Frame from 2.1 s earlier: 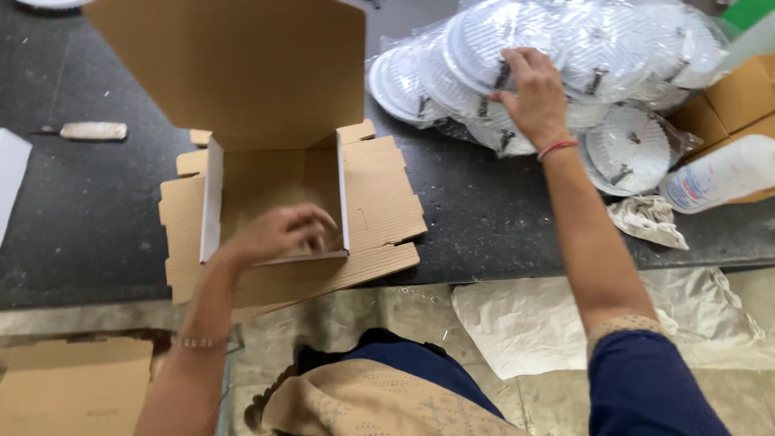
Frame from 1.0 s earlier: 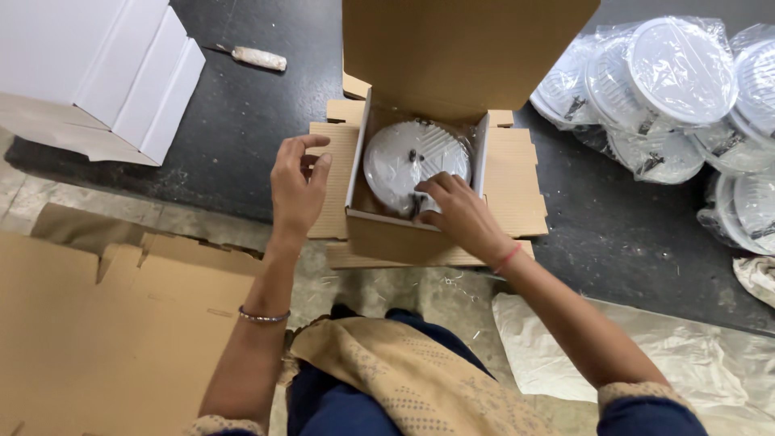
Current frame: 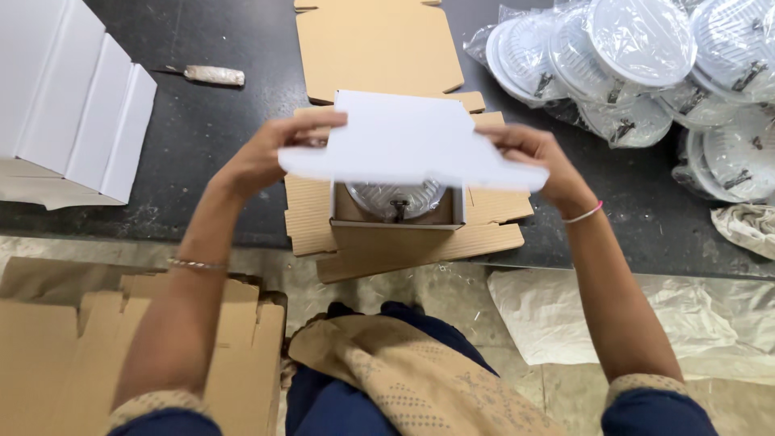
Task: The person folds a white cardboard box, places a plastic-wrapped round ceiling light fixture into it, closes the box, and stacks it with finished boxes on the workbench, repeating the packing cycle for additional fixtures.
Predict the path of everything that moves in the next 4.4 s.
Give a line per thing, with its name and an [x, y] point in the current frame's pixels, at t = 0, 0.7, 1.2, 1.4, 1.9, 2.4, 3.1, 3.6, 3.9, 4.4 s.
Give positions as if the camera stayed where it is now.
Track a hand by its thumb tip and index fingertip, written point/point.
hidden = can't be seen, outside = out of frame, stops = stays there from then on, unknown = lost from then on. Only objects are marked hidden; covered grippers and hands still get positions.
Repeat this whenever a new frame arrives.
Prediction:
white cardboard box: [397, 170] [406, 162] [415, 93] [417, 88] [416, 89] [416, 85] [414, 88] [415, 98] [416, 183] [122, 66]
left hand: [329, 142]/[345, 122] [347, 215]/[336, 160] [348, 54]/[322, 39] [338, 6]/[322, 16] outside outside [335, 28]/[329, 30] [351, 92]/[329, 77] [349, 231]/[326, 204] [205, 263]/[147, 259]
right hand: [493, 154]/[479, 129] [484, 207]/[484, 155] [518, 70]/[522, 41] [529, 37]/[528, 25] [522, 38]/[523, 11] [521, 48]/[522, 15] [513, 59]/[516, 32] [559, 74]/[522, 81] [500, 162]/[470, 168] [264, 81]/[242, 64]

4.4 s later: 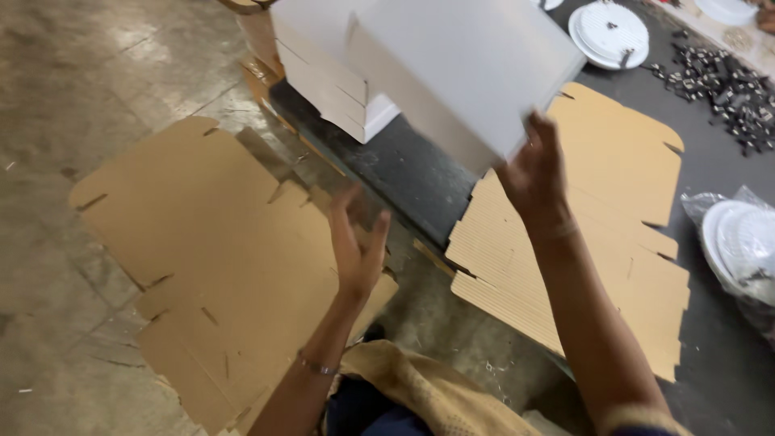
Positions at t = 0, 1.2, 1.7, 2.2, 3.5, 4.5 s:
white cardboard box: [466, 67] [389, 24] [535, 53] stops
white cardboard box: [581, 248] [581, 248] [575, 265] [593, 267] [608, 272] [572, 268]
left hand: [389, 216]/[360, 186] [371, 78]/[339, 15] [456, 228]/[450, 199] [421, 243]/[415, 223] [512, 293]/[518, 253] [532, 201]/[531, 173]
right hand: [531, 127]/[515, 107] [557, 339]/[539, 327] [484, 241]/[519, 212] [548, 359]/[546, 343] [576, 329]/[607, 308] [607, 257]/[644, 245]

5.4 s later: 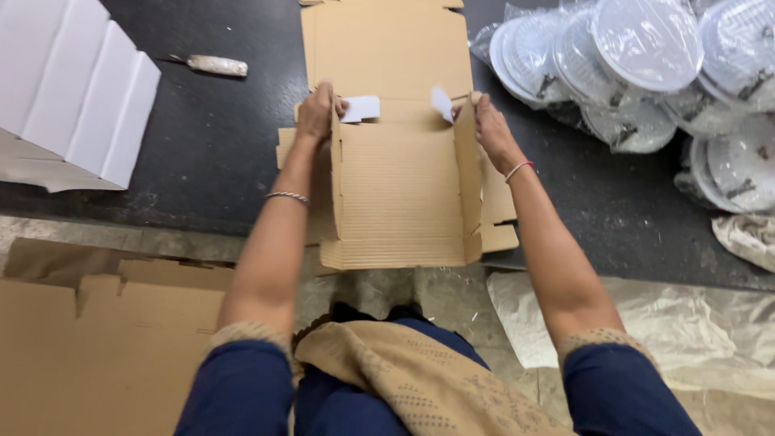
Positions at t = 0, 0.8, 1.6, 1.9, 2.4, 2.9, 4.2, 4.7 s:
white cardboard box: [400, 182] [401, 179] [405, 167] [410, 170] [405, 172] [417, 173] [428, 150] [396, 152]
left hand: [331, 79]/[348, 93] [370, 256]/[370, 226] [311, 68]/[339, 76] [336, 62]/[361, 75] [320, 91]/[320, 93] [362, 133]/[336, 118] [418, 209]/[400, 202] [373, 184]/[373, 143]
right hand: [478, 92]/[460, 102] [415, 287]/[416, 259] [432, 229]/[424, 225] [433, 229]/[424, 225] [435, 230]/[419, 220] [407, 242]/[396, 236] [421, 214]/[437, 209] [510, 161]/[487, 128]

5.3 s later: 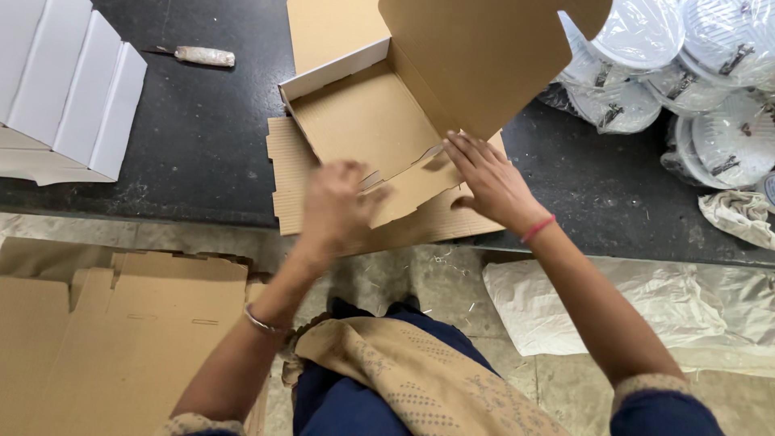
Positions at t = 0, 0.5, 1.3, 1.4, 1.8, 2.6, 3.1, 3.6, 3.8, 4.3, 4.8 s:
white cardboard box: [369, 127] [365, 124] [364, 125] [368, 124] [364, 131] [361, 133] [365, 153] [378, 156] [376, 154] [380, 159] [381, 161]
plastic-wrapped round light fixture: [636, 27] [636, 27] [636, 27] [636, 27] [636, 27] [621, 13] [436, 123] [372, 156] [372, 156] [372, 156] hidden
left hand: [381, 189]/[358, 167] [386, 189]/[386, 183] [402, 180]/[392, 175] [404, 180]/[390, 180] [394, 175]/[379, 185] [372, 191]/[373, 180] [380, 206]/[377, 201] [284, 79]/[218, 40] outside [307, 141]/[303, 108] [352, 245]/[330, 191]
right hand: [453, 202]/[445, 145] [466, 151]/[438, 149] [429, 171]/[412, 155] [417, 178]/[415, 157] [395, 182]/[409, 164] outside [494, 80]/[491, 94] [460, 32]/[482, 12] outside [465, 111]/[456, 82] [463, 190]/[441, 161]

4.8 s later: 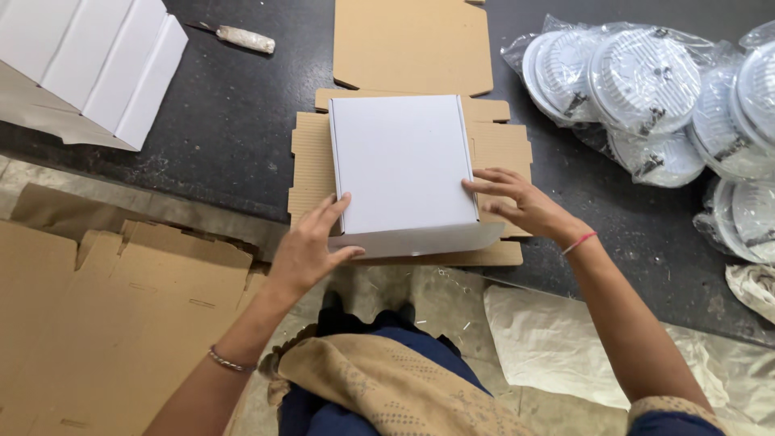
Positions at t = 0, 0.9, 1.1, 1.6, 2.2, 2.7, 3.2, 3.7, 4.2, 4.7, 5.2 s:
white cardboard box: [403, 172] [414, 84] [414, 77] [415, 74] [414, 81] [401, 180] outside outside outside [32, 17] [32, 17]
white cardboard box: [496, 163] [496, 163] [496, 163] [496, 163] [496, 163] [496, 163] [496, 163] [496, 163] [496, 163] [409, 175] [414, 177]
left hand: [360, 252]/[347, 195] [347, 48]/[328, 19] outside outside [355, 71]/[331, 41] [321, 209]/[306, 174] [158, 177]/[108, 165] [96, 7]/outside outside [290, 193]/[280, 174] [287, 225]/[279, 209]
right hand: [481, 216]/[464, 182] [518, 81]/[524, 37] [538, 30]/[534, 22] [529, 29]/outside [520, 84]/[518, 66] [483, 160]/[458, 161] outside outside outside [421, 138]/[438, 110] [424, 245]/[413, 219]

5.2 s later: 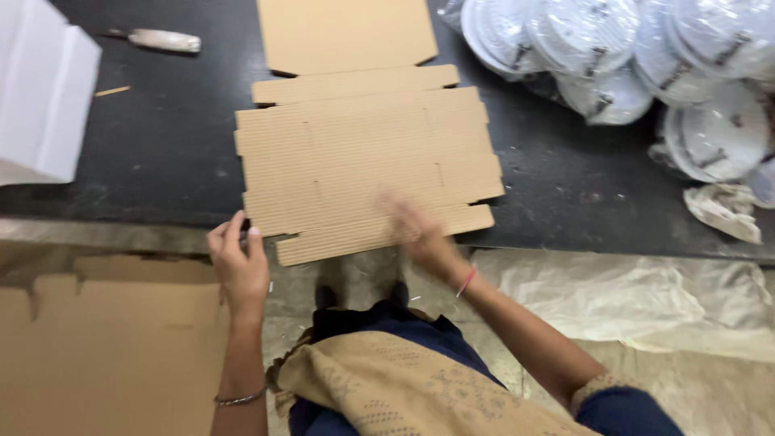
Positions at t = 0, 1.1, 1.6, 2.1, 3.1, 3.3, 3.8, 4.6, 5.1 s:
white cardboard box: [369, 157] [379, 152] [384, 158] [377, 158] [376, 163] [377, 163] [380, 165] [387, 149] [389, 150]
left hand: [255, 230]/[243, 215] [332, 206]/[308, 192] [367, 158]/[339, 141] [314, 101]/[293, 68] [268, 61]/[290, 71] [219, 212]/[232, 207] [355, 243]/[350, 213] [286, 41]/[320, 59] [305, 71]/[290, 76]
right hand: [396, 224]/[380, 201] [454, 178]/[463, 152] [455, 122]/[434, 133] [418, 104]/[437, 69] [477, 68]/[447, 72] [527, 189]/[504, 194] [401, 281]/[394, 256] [410, 212]/[401, 207] [398, 221]/[355, 203]

